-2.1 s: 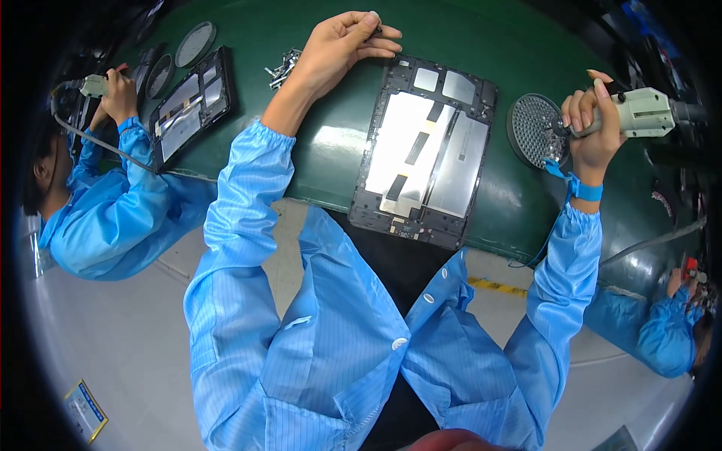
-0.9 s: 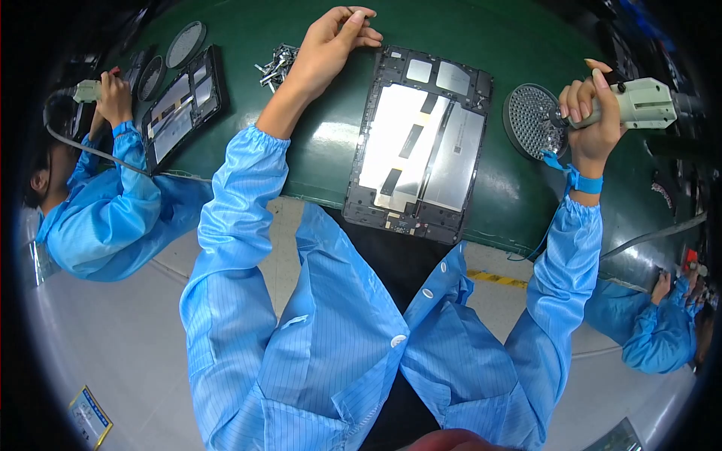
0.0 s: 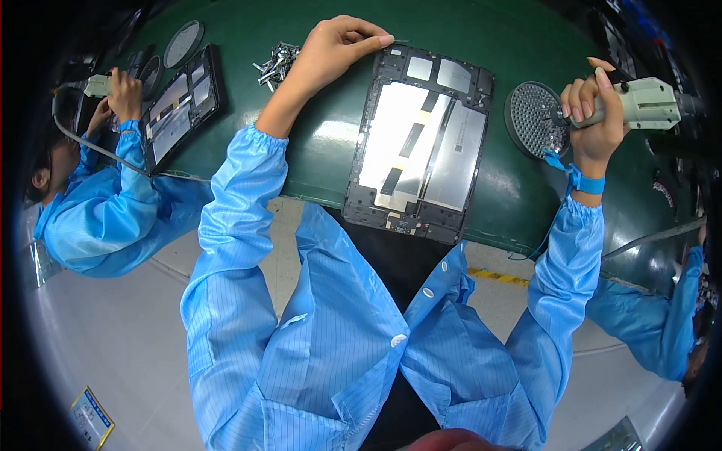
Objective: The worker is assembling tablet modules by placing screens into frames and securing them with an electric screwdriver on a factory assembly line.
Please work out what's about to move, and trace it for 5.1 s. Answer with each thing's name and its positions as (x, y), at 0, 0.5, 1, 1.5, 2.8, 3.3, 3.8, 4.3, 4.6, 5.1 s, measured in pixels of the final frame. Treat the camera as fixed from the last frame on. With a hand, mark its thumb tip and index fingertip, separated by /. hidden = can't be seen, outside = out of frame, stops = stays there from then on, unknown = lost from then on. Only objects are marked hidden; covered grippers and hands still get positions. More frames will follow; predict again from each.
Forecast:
pale green electric screwdriver: (636, 105) (639, 105) (589, 43) outside outside outside (450, 17) (610, 39) (641, 90) (627, 96)
open black tablet module: (421, 140) (420, 141) (436, 178) (436, 178) (429, 179) (427, 179) (424, 183) (433, 122) (431, 1) outside
small metal bracket: (397, 44) (396, 46) (415, 83) (420, 79) hidden hidden hidden hidden hidden hidden
left hand: (388, 42)/(385, 35) (388, 46)/(389, 39) (405, 81)/(409, 77) (414, 76)/(418, 70) (403, 72)/(410, 69) (406, 72)/(407, 71) (407, 257)/(413, 185) (387, 208)/(388, 149) (407, 44)/(398, 11) outside
right hand: (601, 75)/(586, 56) (603, 77)/(588, 56) (539, 20)/(505, 14) outside/(419, 2) outside outside/(415, 18) outside (594, 22)/(580, 10) (608, 61)/(600, 51) (593, 73)/(579, 63)

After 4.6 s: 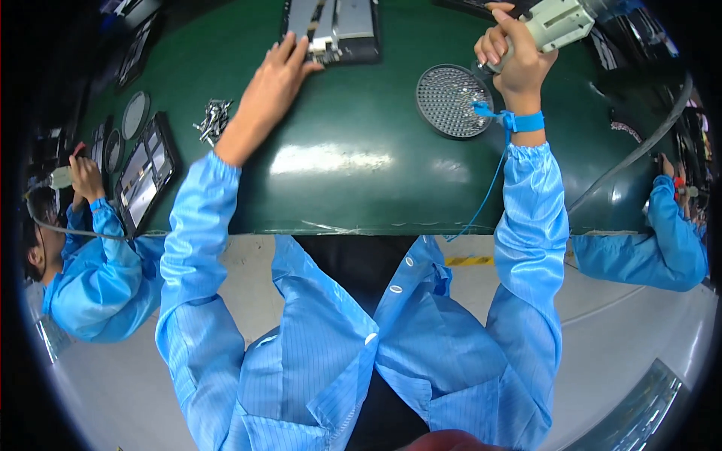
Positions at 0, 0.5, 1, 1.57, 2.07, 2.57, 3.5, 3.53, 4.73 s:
pale green electric screwdriver: (548, 27) (536, 39) (531, 36) (531, 37) (520, 35) (531, 30) (548, 44) stops
open black tablet module: (331, 20) outside hidden hidden hidden hidden hidden hidden hidden
open black tablet module: (465, 5) (465, 5) (465, 5) hidden hidden outside (342, 110) (343, 127) (354, 157)
left hand: (317, 69)/(302, 41) (317, 7)/outside (335, 86)/(331, 76) (332, 86)/(332, 75) (330, 86)/(329, 77) outside (306, 114)/(301, 112) (310, 143)/(300, 135) (270, 76)/(274, 69)
right hand: (503, 12)/(493, 7) (492, 31)/(477, 27) (489, 24)/(472, 24) (490, 28)/(473, 28) (477, 24)/(462, 23) (475, 18)/(461, 6) (498, 31)/(479, 14) stops

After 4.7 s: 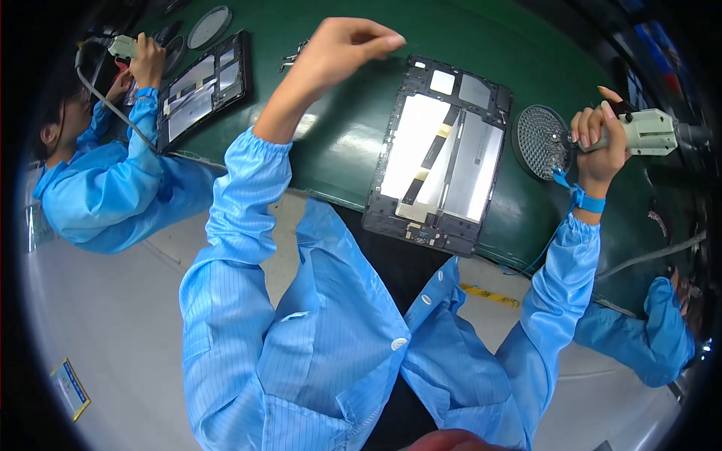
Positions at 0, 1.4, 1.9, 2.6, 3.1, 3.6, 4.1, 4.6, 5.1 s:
pale green electric screwdriver: (641, 133) (551, 21) (511, 3) (515, 13) (519, 12) (513, 16) outside (477, 3) (489, 19)
open black tablet module: (440, 156) (454, 179) (446, 180) stops
small metal bracket: (404, 43) (429, 78) (427, 79) (431, 81) (431, 79) (428, 84) hidden hidden hidden
left hand: (391, 43)/(393, 38) (425, 72)/(429, 77) (427, 71)/(434, 77) (426, 74)/(434, 80) (424, 73)/(431, 79) (425, 75)/(432, 82) (426, 72)/(429, 81) stops
right hand: (606, 106)/(595, 83) (492, 8)/(475, 11) outside (487, 0)/outside (490, 1)/outside outside outside outside/(415, 12) outside

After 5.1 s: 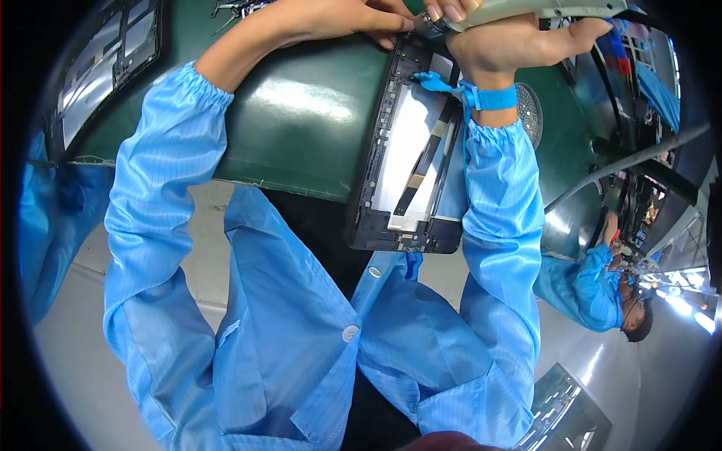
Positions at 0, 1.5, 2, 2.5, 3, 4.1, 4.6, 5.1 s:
pale green electric screwdriver: (541, 6) outside (427, 24) (424, 24) (431, 24) outside (532, 64) (632, 121)
open black tablet module: (415, 147) (451, 155) (450, 156) (448, 159) (455, 161) (487, 194) (405, 138) outside
left hand: (417, 26)/(407, 37) (393, 22)/(392, 26) (387, 19)/(388, 23) (384, 20)/(385, 23) (386, 19)/(386, 22) (373, 11)/(378, 11) (347, 217)/(287, 171) (202, 32)/outside
right hand: (606, 21)/outside (614, 40)/outside outside outside outside outside outside (609, 86)/(611, 75)

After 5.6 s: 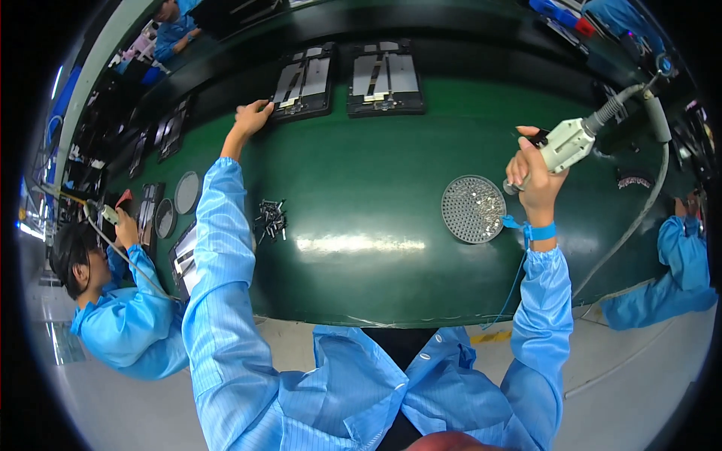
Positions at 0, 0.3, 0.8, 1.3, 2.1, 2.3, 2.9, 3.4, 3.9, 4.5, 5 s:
pale green electric screwdriver: (561, 149) (559, 142) (544, 141) (538, 140) (536, 144) (540, 144) (542, 142) (529, 142) stops
open black tablet module: (302, 82) (323, 100) (323, 100) hidden hidden hidden hidden hidden hidden hidden hidden
open black tablet module: (385, 79) (405, 87) (391, 102) (371, 231) (391, 259) (391, 259) (392, 263) (393, 267) stops
small metal bracket: hidden hidden hidden hidden (266, 209) (283, 204) (351, 186) (356, 190) (356, 189) stops
left hand: (272, 102)/(264, 96) (377, 77)/(352, 68) (379, 59)/(365, 65) (355, 225)/(339, 216) (264, 211)/(258, 209) (260, 213)/(256, 210) (338, 189)/(344, 185) (344, 193)/(348, 183) stops
right hand: (525, 139)/(522, 129) (517, 136)/(513, 123) (502, 143)/(496, 129) (500, 140)/(490, 126) (497, 142)/(489, 125) (500, 144)/(491, 127) (503, 142)/(490, 126) (487, 134)/(479, 126) (485, 133)/(477, 134) stops

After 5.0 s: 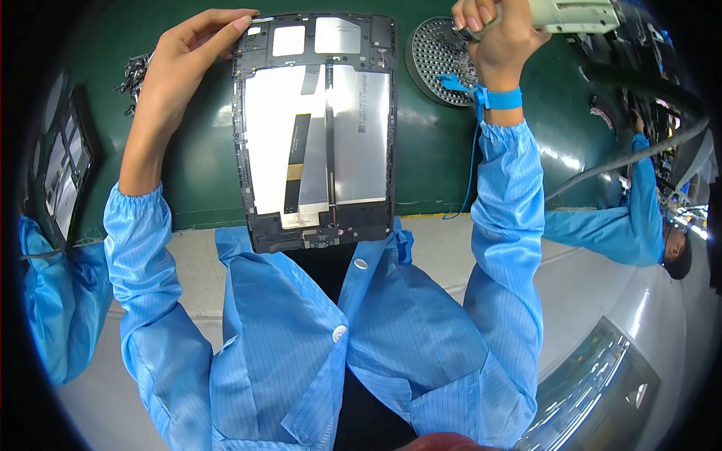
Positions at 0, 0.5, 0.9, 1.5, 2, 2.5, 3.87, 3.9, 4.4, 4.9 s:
pale green electric screwdriver: (558, 12) (577, 2) outside outside outside outside (604, 43) (605, 48) (569, 51) (560, 33)
open black tablet module: (316, 130) (336, 142) (329, 142) (331, 143) (330, 149) (328, 145) outside outside hidden hidden
small metal bracket: (262, 18) (275, 36) (275, 35) hidden hidden hidden hidden hidden hidden hidden
left hand: (237, 32)/(248, 19) (257, 41)/(271, 31) (265, 33)/(276, 38) (267, 30)/(280, 35) (265, 32)/(278, 35) (265, 31)/(275, 37) outside outside (364, 40)/(356, 28) (359, 54)/(334, 54)

